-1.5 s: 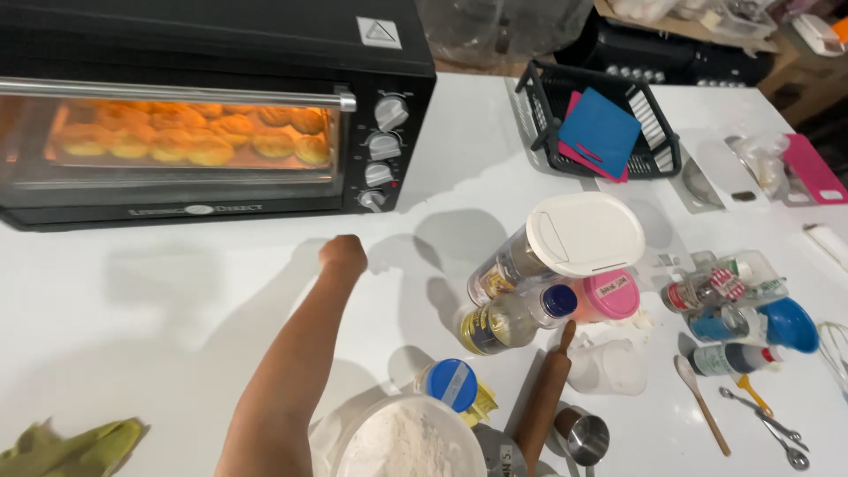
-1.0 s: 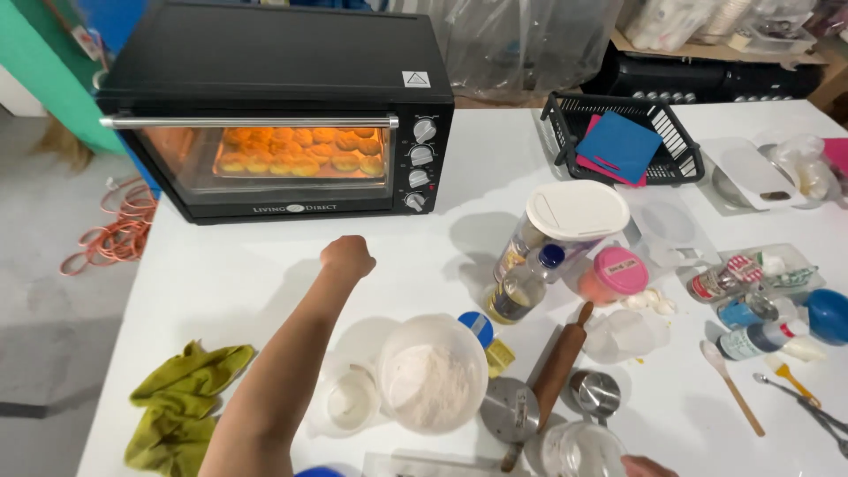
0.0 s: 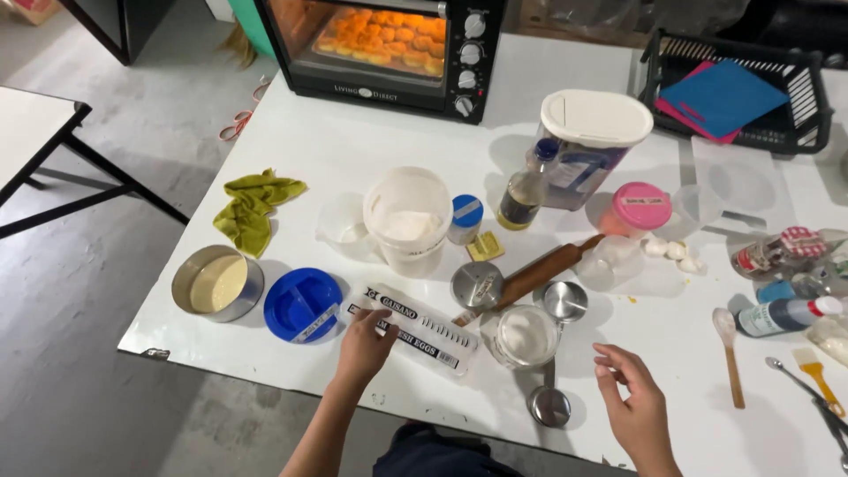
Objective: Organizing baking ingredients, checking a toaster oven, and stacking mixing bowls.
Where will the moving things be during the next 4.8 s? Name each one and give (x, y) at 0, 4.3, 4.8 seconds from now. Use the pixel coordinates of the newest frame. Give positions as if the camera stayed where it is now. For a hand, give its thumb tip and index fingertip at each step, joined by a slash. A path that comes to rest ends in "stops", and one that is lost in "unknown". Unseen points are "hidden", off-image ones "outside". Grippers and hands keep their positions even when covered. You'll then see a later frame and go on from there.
right hand: (599, 370)/(598, 347) outside unknown

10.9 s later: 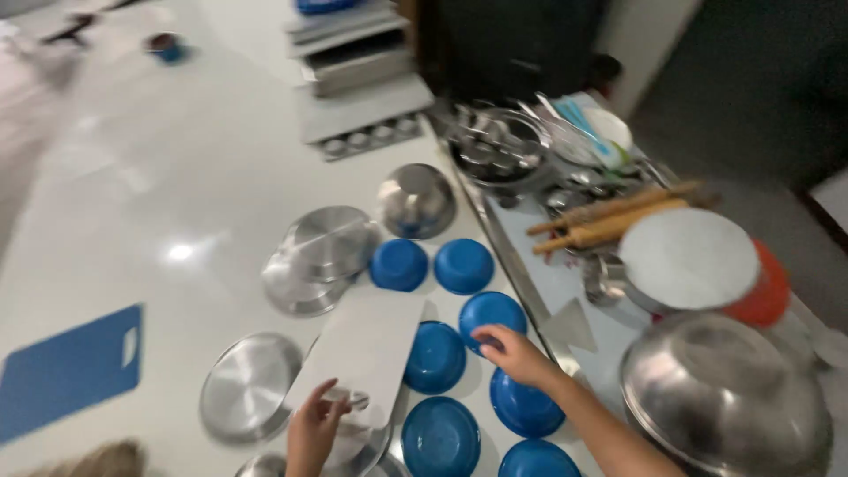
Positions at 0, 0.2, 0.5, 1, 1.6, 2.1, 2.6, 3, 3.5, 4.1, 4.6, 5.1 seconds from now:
small steel mixing bowl: (416, 200) (416, 200) (416, 200) (443, 218) (388, 191) (424, 395) (449, 365) (463, 347) (432, 339) (341, 304) (482, 337) (466, 340)
medium steel mixing bowl: (716, 391) (716, 391) (716, 391) (716, 391) (716, 391) (716, 391) (622, 367) (619, 358) (643, 349) (595, 380) (605, 341) (514, 341)
left hand: (343, 405)/(337, 388) (336, 363)/(333, 341) (397, 277)/(388, 252) (436, 172)/(403, 176) (386, 202)/(399, 220) unknown
right hand: (484, 351)/(475, 337) (463, 321)/(457, 310) (482, 259)/(484, 249) (497, 184)/(491, 194) (458, 180)/(455, 170) (548, 428)/(551, 424) (715, 412)/(726, 403) (706, 396)/(704, 390) (736, 362)/(712, 365) outside/(636, 473) (602, 434)/(584, 423) (639, 421)/(636, 403)

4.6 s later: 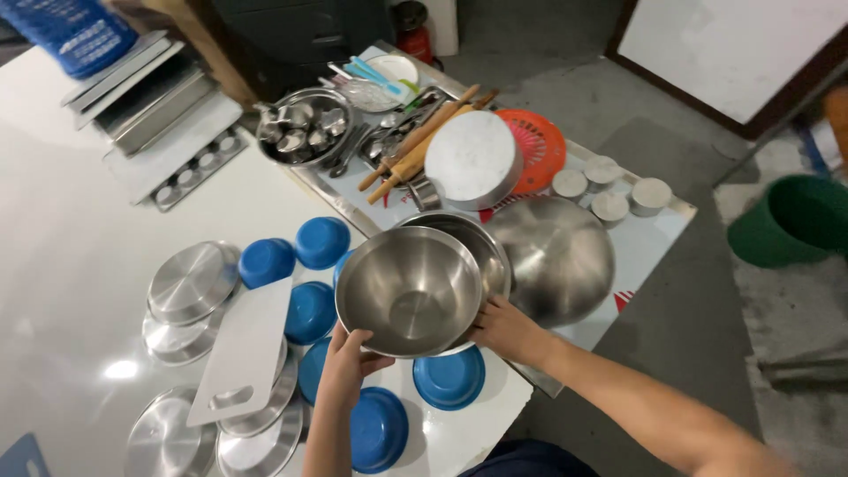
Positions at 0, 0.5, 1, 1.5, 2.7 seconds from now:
small steel mixing bowl: (408, 291) (398, 292) (408, 299) (415, 307) (570, 465)
medium steel mixing bowl: (474, 252) (402, 287) (412, 290) (418, 302) (580, 470)
large steel mixing bowl: (550, 260) (550, 260) (521, 242) (525, 249) (548, 188)
left hand: (363, 331)/(357, 307) (357, 316)/(351, 300) (359, 315)/(345, 292) (371, 333)/(371, 327) (512, 395)/(534, 378)
right hand: (484, 339)/(466, 337) (498, 315)/(490, 301) (585, 265)/(592, 259) (561, 240)/(591, 228) outside

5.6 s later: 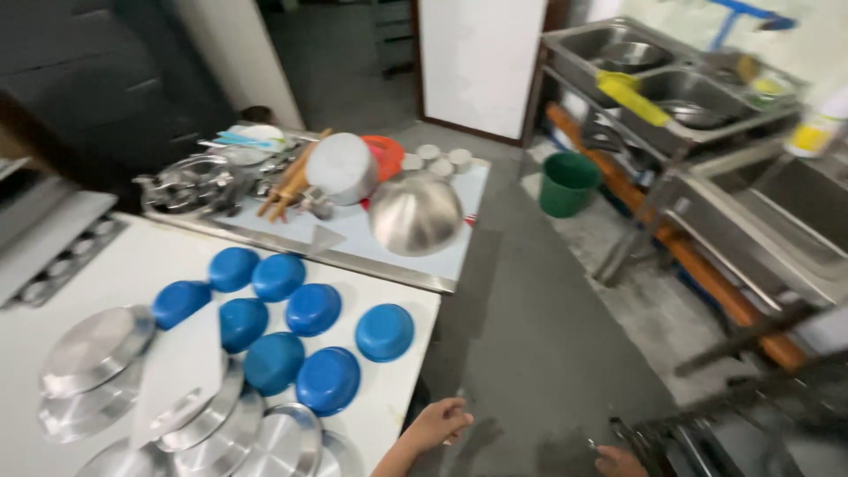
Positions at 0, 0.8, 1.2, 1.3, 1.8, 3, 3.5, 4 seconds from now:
large steel mixing bowl: (415, 215) (415, 215) (387, 125) (385, 120) (364, 52) (316, 161) (322, 194) (357, 351)
left hand: (470, 421)/(464, 408) (379, 212)/(377, 219) (360, 192)/(359, 205) (358, 189)/(359, 203) (327, 169)/(331, 175) unknown
right hand: (596, 467)/(590, 441) (455, 168)/(453, 172) (430, 152)/(430, 164) (429, 148)/(429, 159) (419, 104)/(415, 97) (316, 162)/(277, 159) (339, 189)/(292, 184) (359, 224)/(327, 232)

